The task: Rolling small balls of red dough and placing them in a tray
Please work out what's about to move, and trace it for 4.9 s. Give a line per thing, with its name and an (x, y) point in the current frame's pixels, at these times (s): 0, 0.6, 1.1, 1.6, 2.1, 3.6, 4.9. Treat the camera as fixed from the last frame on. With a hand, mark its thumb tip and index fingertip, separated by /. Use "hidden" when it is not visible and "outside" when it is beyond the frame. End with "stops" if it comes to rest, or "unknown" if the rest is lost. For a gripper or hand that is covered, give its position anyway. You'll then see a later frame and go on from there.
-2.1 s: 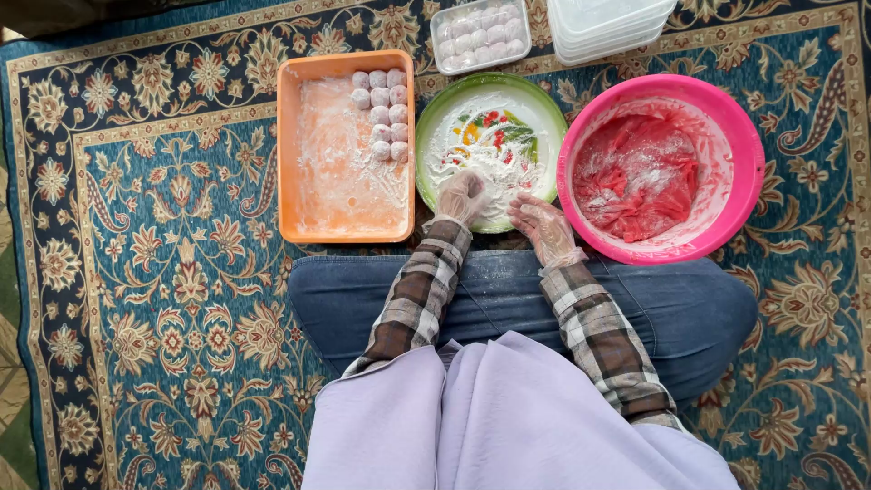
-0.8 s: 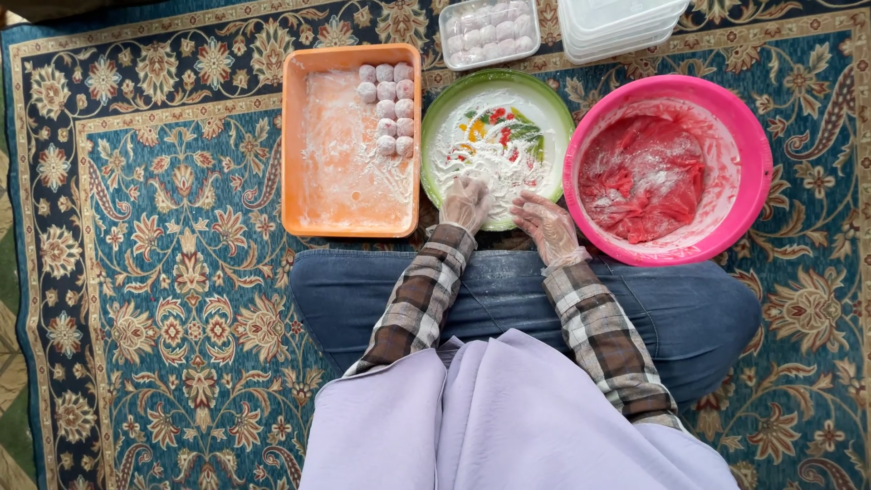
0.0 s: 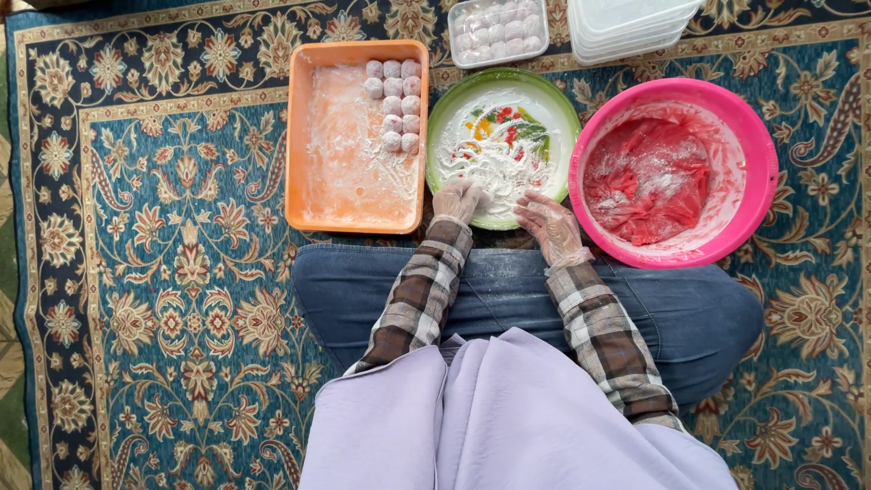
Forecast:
flour-coated dough ball: (463, 192) (473, 196) (441, 156) (352, 102) (363, 97) (372, 98) (372, 98)
left hand: (481, 186)/(479, 189) (488, 201)/(487, 193) (442, 157)/(434, 150) (361, 90)/(362, 102) (362, 97)/(364, 100) (360, 199)/(355, 192) (368, 187)/(382, 180)
right hand: (532, 210)/(528, 194) (530, 208)/(527, 193) (521, 207)/(518, 191) (513, 199)/(509, 184) (515, 197)/(512, 183) (517, 193)/(519, 179) (674, 187)/(688, 170)

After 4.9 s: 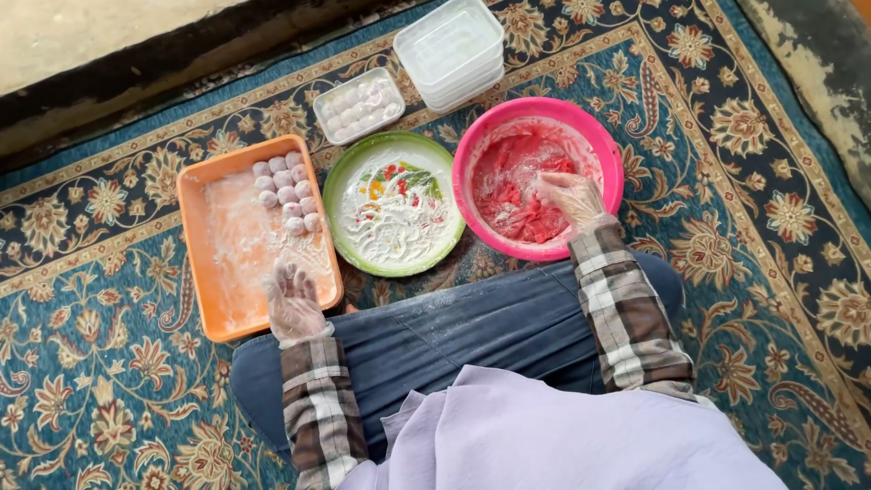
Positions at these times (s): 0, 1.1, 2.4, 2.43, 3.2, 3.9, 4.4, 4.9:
small piece of red dough: hidden hidden (520, 204) (520, 203) (519, 207) (525, 216) (541, 201) (477, 196)
left hand: (266, 280)/(281, 269) (497, 210)/(496, 177) (510, 218)/(509, 210) (509, 218)/(508, 210) (504, 219)/(510, 207) (507, 221)/(510, 208) (516, 219)/(512, 205) (482, 202)/(483, 182)
right hand: (537, 190)/(542, 174) (502, 212)/(501, 209) (520, 209)/(518, 195) (520, 209)/(518, 195) (514, 215)/(515, 215) (524, 215)/(533, 202) (548, 212)/(558, 196) (490, 220)/(482, 202)

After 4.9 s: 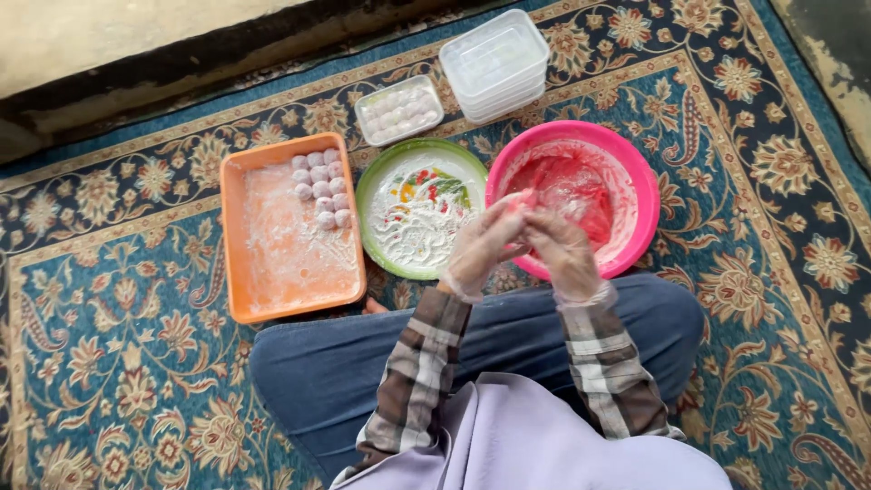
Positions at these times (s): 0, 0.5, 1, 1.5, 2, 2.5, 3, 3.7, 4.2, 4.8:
small piece of red dough: (519, 206) (417, 244) (397, 256) (378, 269) (398, 258) (414, 263) (432, 257) (438, 268) (443, 265) (394, 247)
left hand: (524, 211)/(526, 192) (424, 253)/(422, 244) (406, 262)/(409, 257) (390, 268)/(387, 269) (390, 260)/(396, 252) (421, 256)/(423, 250) (428, 258)/(425, 252) (442, 257)/(438, 258) (441, 261)/(434, 262) (380, 240)/(394, 233)
right hand: (528, 231)/(522, 212) (473, 246)/(478, 234) (398, 280)/(379, 260) (386, 275)/(377, 257) (407, 266)/(406, 244) (401, 276)/(388, 252) (440, 262)/(437, 246) (441, 267)/(436, 253) (457, 266)/(453, 252) (528, 241)/(535, 215)

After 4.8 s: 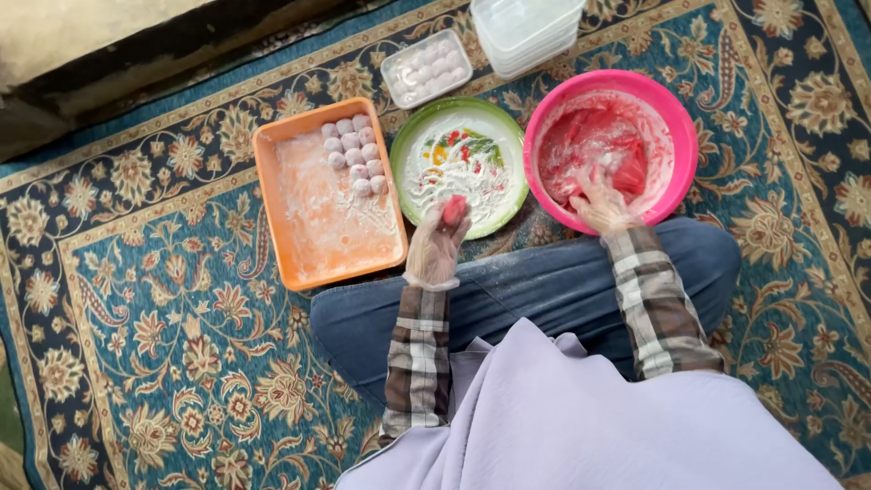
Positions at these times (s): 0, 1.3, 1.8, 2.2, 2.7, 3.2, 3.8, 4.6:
small piece of red dough: (453, 211) (460, 226) (472, 221) (473, 210) (442, 214) (456, 226) (478, 224) (456, 216)
left hand: (440, 205)/(451, 197) (461, 225)/(452, 220) (452, 221)/(434, 212) (456, 214)/(444, 207) (444, 217)/(440, 205) (470, 229)/(457, 218) (457, 235)/(449, 228) (463, 217)/(461, 205)
right hand: (571, 197)/(576, 171) (468, 228)/(467, 212) (494, 217)/(497, 201) (491, 210)/(493, 191) (476, 243)/(443, 212) (457, 229)/(459, 212) (504, 213)/(506, 200) (473, 242)/(458, 216)

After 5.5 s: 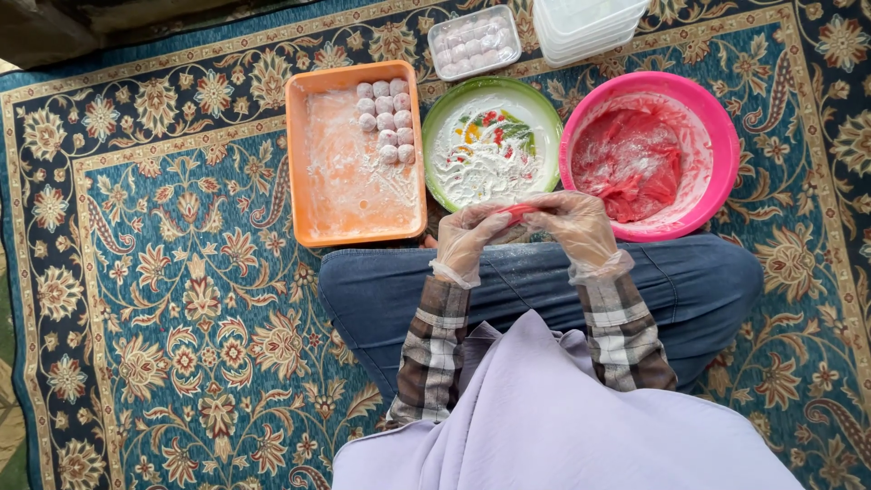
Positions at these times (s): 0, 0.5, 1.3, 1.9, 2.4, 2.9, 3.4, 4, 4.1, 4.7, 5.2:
small piece of red dough: (517, 212) (525, 208) (505, 189) (514, 206) (517, 210) (520, 213) (523, 213) (524, 214) (523, 213) (511, 213) (514, 213)
left hand: (510, 214)/(503, 203) (495, 212)/(489, 205) (485, 187)/(500, 184) (517, 210)/(509, 197) (519, 215)/(509, 197) (511, 209)/(510, 209) (509, 212)/(507, 219) (510, 218)/(510, 226) (510, 215)/(511, 224) (505, 203)/(511, 204) (511, 209)/(510, 195)
right hand: (522, 219)/(527, 201) (559, 208)/(561, 189) (516, 213)/(504, 184) (510, 213)/(514, 192) (522, 206)/(525, 194) (514, 216)/(515, 198) (514, 221)/(516, 200) (512, 226)/(514, 200) (512, 225)/(513, 201) (514, 213)/(509, 190) (508, 212)/(511, 192)

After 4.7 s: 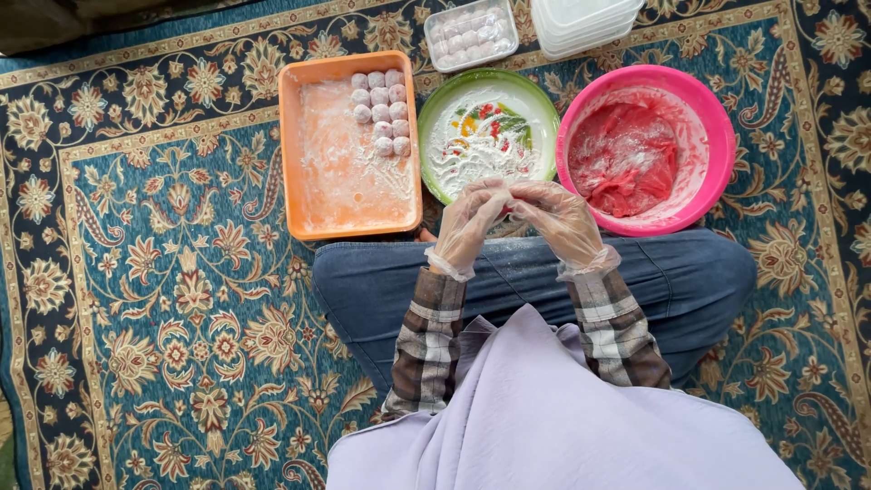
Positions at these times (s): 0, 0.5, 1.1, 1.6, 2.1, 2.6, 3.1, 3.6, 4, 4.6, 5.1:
small piece of red dough: (508, 207) (510, 207) (509, 208) (516, 202) (500, 191) (501, 213) (523, 210) (529, 206) (520, 191) (512, 207) (525, 213)
left hand: (502, 197)/(508, 198) (508, 203)/(507, 189) (494, 207)/(486, 200) (478, 205)/(471, 201) (475, 190)/(493, 184) (521, 215)/(505, 194) (509, 211)/(500, 200) (498, 212)/(487, 205) (504, 200)/(499, 188) (515, 210)/(508, 194) (509, 211)/(500, 204)
right hand: (511, 207)/(506, 184) (505, 206)/(508, 186) (522, 203)/(526, 190) (550, 191)/(555, 179) (508, 208)/(503, 175) (507, 201)/(511, 186) (537, 201)/(542, 192) (565, 195)/(573, 185) (540, 198)/(540, 177) (508, 213)/(522, 180) (538, 208)/(545, 196)

